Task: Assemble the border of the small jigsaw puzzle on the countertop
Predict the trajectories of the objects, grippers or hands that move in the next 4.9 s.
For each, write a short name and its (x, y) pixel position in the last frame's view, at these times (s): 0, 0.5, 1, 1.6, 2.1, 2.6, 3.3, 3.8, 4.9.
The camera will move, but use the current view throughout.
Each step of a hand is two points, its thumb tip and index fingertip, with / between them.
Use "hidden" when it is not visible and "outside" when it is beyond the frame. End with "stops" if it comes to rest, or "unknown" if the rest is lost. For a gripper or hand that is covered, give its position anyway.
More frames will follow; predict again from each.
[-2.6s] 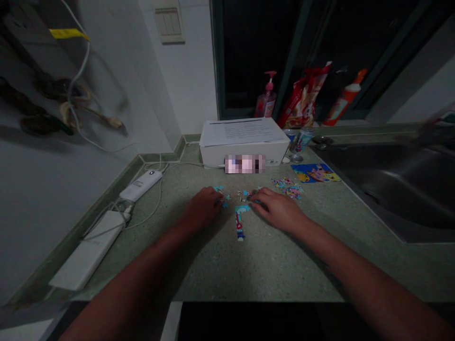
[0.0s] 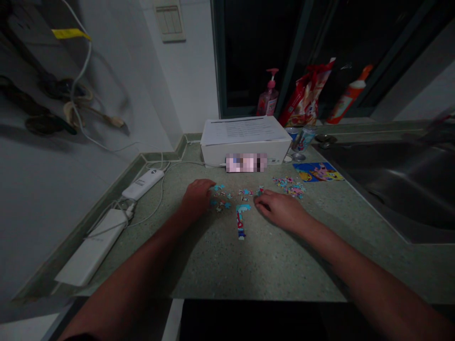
left hand: (208, 191)/(215, 187) (212, 193)/(219, 190) (214, 195)/(220, 192) (221, 200)/(226, 197) (232, 213)/(237, 207) (226, 204)/(230, 201) (224, 202)/(229, 199) (223, 201)/(228, 198) (198, 198)/(204, 198)
right hand: (259, 204)/(258, 208) (264, 201)/(261, 202) (277, 193)/(272, 195) (268, 197)/(266, 195) (268, 198)/(266, 195) (266, 197)/(265, 194) (267, 190)/(263, 187) (264, 194)/(260, 192) (264, 198)/(260, 196)

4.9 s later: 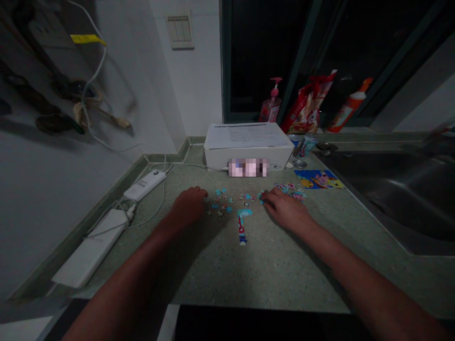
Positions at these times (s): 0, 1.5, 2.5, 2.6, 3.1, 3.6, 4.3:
left hand: (199, 201)/(205, 201) (221, 201)/(223, 201) (214, 208)/(216, 209) (218, 211)/(220, 213) (215, 209)/(216, 213) (216, 200)/(219, 198) (207, 196)/(214, 194)

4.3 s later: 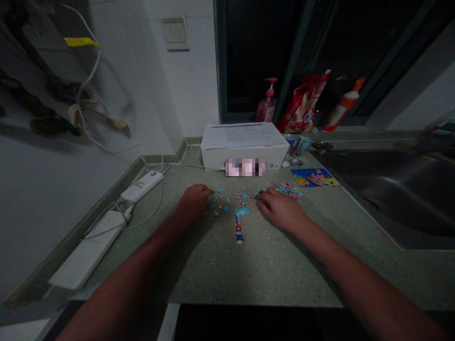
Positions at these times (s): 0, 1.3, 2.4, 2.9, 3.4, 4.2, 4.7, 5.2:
turquoise puzzle piece: hidden hidden hidden (211, 202) (227, 202) (237, 218) (242, 214) (250, 211)
left hand: (205, 196)/(212, 194) (198, 194)/(199, 197) (205, 211)/(206, 215) (208, 207)/(210, 207) (221, 208)/(225, 209) (237, 217)/(235, 212) (234, 213)/(237, 212) (240, 232)/(244, 223)
right hand: (260, 203)/(258, 201) (261, 203)/(258, 202) (261, 203)/(259, 202) (260, 203)/(258, 201) (251, 208)/(244, 207) (241, 221)/(236, 215) (247, 216)/(242, 212) (257, 212)/(252, 209)

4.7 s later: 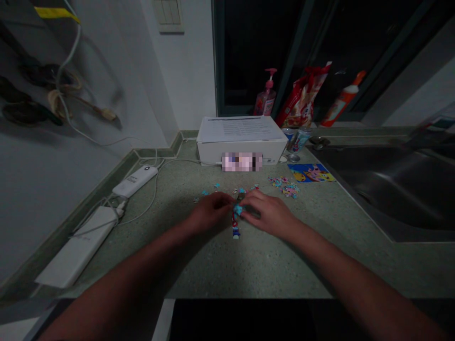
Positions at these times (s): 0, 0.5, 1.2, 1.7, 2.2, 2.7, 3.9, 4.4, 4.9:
turquoise puzzle piece: (239, 209) (247, 206) (247, 205) (247, 205) (246, 202) (233, 210) (214, 190) hidden hidden
turquoise puzzle edge piece: hidden hidden hidden hidden hidden hidden hidden (212, 188) (234, 203)
left hand: (231, 208)/(234, 207) (236, 227)/(240, 218) (238, 228)/(241, 219) (238, 229)/(241, 220) (237, 227)/(239, 220) (231, 211)/(232, 209) (212, 193)/(216, 189) (211, 190)/(213, 187) (227, 201)/(228, 199)
right hand: (244, 212)/(239, 207) (253, 207)/(249, 204) (254, 206)/(248, 204) (254, 206)/(249, 204) (251, 204)/(248, 200) (239, 216)/(235, 209) (251, 201)/(247, 197) (250, 201)/(247, 197) (242, 208)/(235, 200)

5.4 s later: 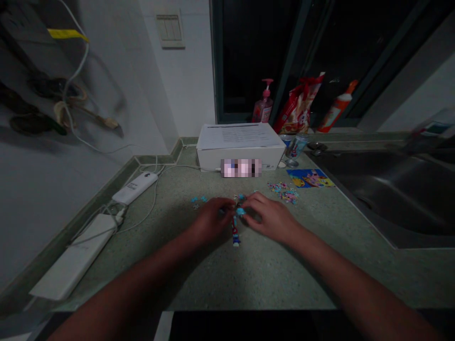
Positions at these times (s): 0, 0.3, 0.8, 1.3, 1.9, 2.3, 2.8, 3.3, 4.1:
left hand: (231, 213)/(235, 208) (236, 229)/(242, 224) (237, 235)/(241, 229) (237, 235)/(240, 229) (236, 234)/(240, 228) (237, 235)/(241, 228) (238, 236)/(242, 227) (236, 235)/(242, 227) (231, 222)/(236, 218)
right hand: (247, 215)/(242, 210) (255, 213)/(251, 209) (252, 214)/(248, 212) (248, 216)/(245, 211) (247, 215)/(245, 211) (251, 215)/(248, 211) (248, 214)/(247, 211) (249, 213)/(247, 212) (255, 211)/(252, 212)

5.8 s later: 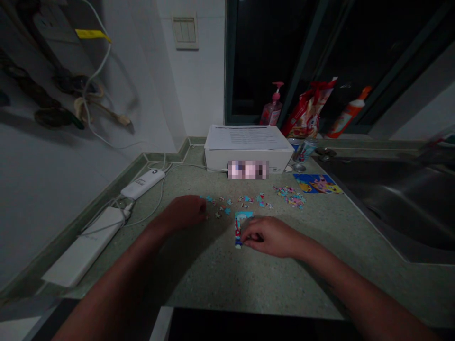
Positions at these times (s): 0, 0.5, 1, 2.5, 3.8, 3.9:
left hand: (202, 215)/(201, 216) (222, 214)/(227, 208) (223, 214)/(228, 212) (194, 200)/(196, 200) (225, 215)/(228, 215) (227, 215)/(229, 215)
right hand: (247, 243)/(239, 246) (256, 224)/(253, 227) (261, 216)/(256, 218) (265, 210)/(262, 212) (261, 205)/(258, 203) (262, 205)/(259, 204)

